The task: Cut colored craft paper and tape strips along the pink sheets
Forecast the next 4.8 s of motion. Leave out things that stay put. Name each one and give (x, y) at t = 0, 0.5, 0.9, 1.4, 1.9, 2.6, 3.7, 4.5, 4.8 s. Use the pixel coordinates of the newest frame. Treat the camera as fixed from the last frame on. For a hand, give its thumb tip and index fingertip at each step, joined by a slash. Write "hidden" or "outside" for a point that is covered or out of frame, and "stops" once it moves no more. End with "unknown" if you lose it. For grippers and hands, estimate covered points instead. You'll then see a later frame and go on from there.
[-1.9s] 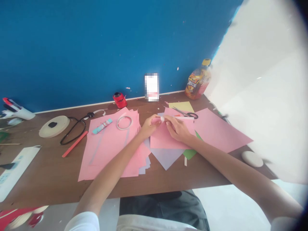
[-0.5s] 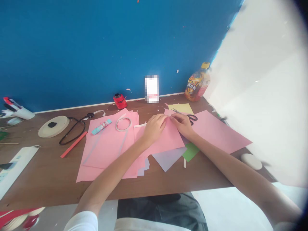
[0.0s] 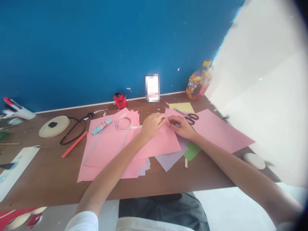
pink paper sheet: (160, 142) (159, 144) (159, 144) (160, 147) (161, 148) (160, 152) (163, 152) stops
white tape strip: (137, 127) (137, 129) (137, 129) (137, 135) (137, 137) (136, 140) hidden hidden hidden
right hand: (168, 124)/(165, 124) (167, 125)/(164, 126) (167, 124)/(164, 125) (168, 125)/(166, 126) (169, 125)/(168, 126) (167, 126)/(167, 127) (170, 123)/(171, 126) (172, 122)/(174, 125) (173, 122)/(174, 125)

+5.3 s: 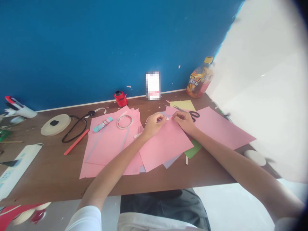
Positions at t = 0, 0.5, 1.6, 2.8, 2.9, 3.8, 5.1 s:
pink paper sheet: (164, 144) (164, 141) (166, 133) (165, 136) (165, 137) (163, 129) (163, 130)
white tape strip: (139, 135) (140, 131) (163, 116) (164, 118) (165, 118) (161, 114) (161, 116)
left hand: (166, 117)/(164, 122) (164, 117)/(162, 122) (162, 115)/(159, 120) (164, 119)/(164, 119) (164, 120)/(165, 119) (144, 120)/(150, 117) (147, 117)/(143, 119)
right hand: (174, 118)/(175, 121) (175, 117)/(175, 119) (179, 113)/(179, 116) (170, 116)/(173, 113) (172, 114)/(174, 113) (177, 110)/(177, 108) (180, 112)/(177, 111)

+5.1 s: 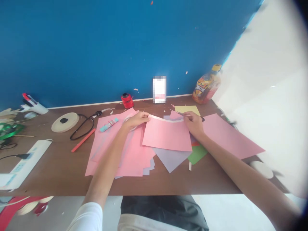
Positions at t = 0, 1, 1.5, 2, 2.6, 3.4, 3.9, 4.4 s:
pink paper sheet: (167, 134) (165, 133) (164, 130) (164, 132) (163, 152) (170, 123) (168, 116) (159, 107)
black-handled scissors: (202, 119) (202, 119) (202, 119) (202, 119) (202, 119) (196, 118) (193, 118) (193, 116)
white tape strip: (166, 120) (164, 121) (163, 120) (164, 116) (176, 144) (184, 125) (173, 97) (169, 101)
left hand: (152, 120)/(148, 122) (150, 119)/(151, 122) (148, 119)/(146, 122) (155, 114)/(150, 119) (164, 123)/(156, 126) (165, 127)/(164, 122) (161, 118)/(161, 116) (157, 115)/(155, 112)
right hand: (185, 117)/(182, 116) (179, 124)/(176, 125) (177, 127)/(173, 128) (178, 122)/(174, 121) (172, 131)/(173, 134) (185, 112)/(187, 114) (195, 118)/(191, 116) (194, 119)/(193, 114)

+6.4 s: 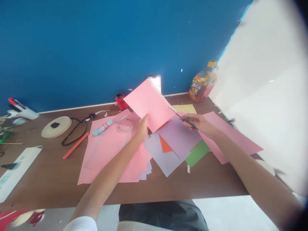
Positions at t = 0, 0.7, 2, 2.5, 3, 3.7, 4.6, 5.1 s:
pink paper sheet: (150, 105) (149, 106) (157, 108) (157, 108) (157, 108) (164, 112) (168, 117) (170, 119)
white tape strip: (165, 100) (165, 100) (172, 102) (172, 102) (171, 103) (176, 101) (180, 98) (184, 98)
right hand: (183, 122)/(180, 121) (183, 124)/(180, 120) (181, 122)/(182, 124) (180, 123)/(181, 122) (180, 123)/(182, 124) (181, 120)/(177, 119) (182, 121)/(179, 116) (183, 119)/(180, 114)

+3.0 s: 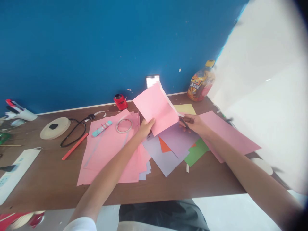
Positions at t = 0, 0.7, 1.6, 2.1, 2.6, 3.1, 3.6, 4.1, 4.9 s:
pink paper sheet: (156, 108) (163, 112) (167, 117) (169, 119) (172, 121) (166, 116) (160, 115) (161, 117) (169, 136)
black-handled scissors: (180, 118) (180, 114) (181, 114) (184, 120) (185, 111) (185, 113) (183, 120) (180, 118) (180, 118)
white tape strip: (170, 103) (175, 101) (179, 98) (182, 98) (186, 98) (181, 101) stops
left hand: (156, 118)/(157, 116) (161, 123)/(162, 121) (162, 125)/(163, 123) unknown
right hand: (178, 122)/(180, 123) (180, 120)/(176, 119) (180, 121)/(177, 116) (182, 119)/(178, 114) (184, 118)/(181, 110) (183, 117)/(183, 112) (187, 120)/(180, 118) (182, 124)/(171, 118) (181, 125)/(175, 129)

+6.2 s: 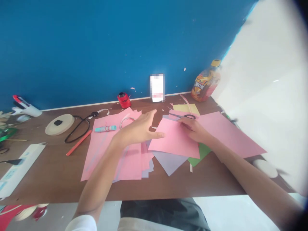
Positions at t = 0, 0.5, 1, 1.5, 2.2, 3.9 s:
pink paper sheet: (174, 139) (139, 85) (105, 94) stops
pink paper sheet: (230, 135) (230, 135) (230, 135) (234, 137) (205, 119) (166, 144)
left hand: (162, 132)/(160, 119) (128, 98)/(126, 103) (105, 98)/(115, 99) (161, 118)/(163, 120) (180, 143)/(181, 115) unknown
right hand: (184, 126)/(175, 125) (205, 115)/(201, 109) (201, 117)/(208, 116) (209, 115)/(205, 116) (196, 118)/(195, 116) (177, 122)/(175, 114)

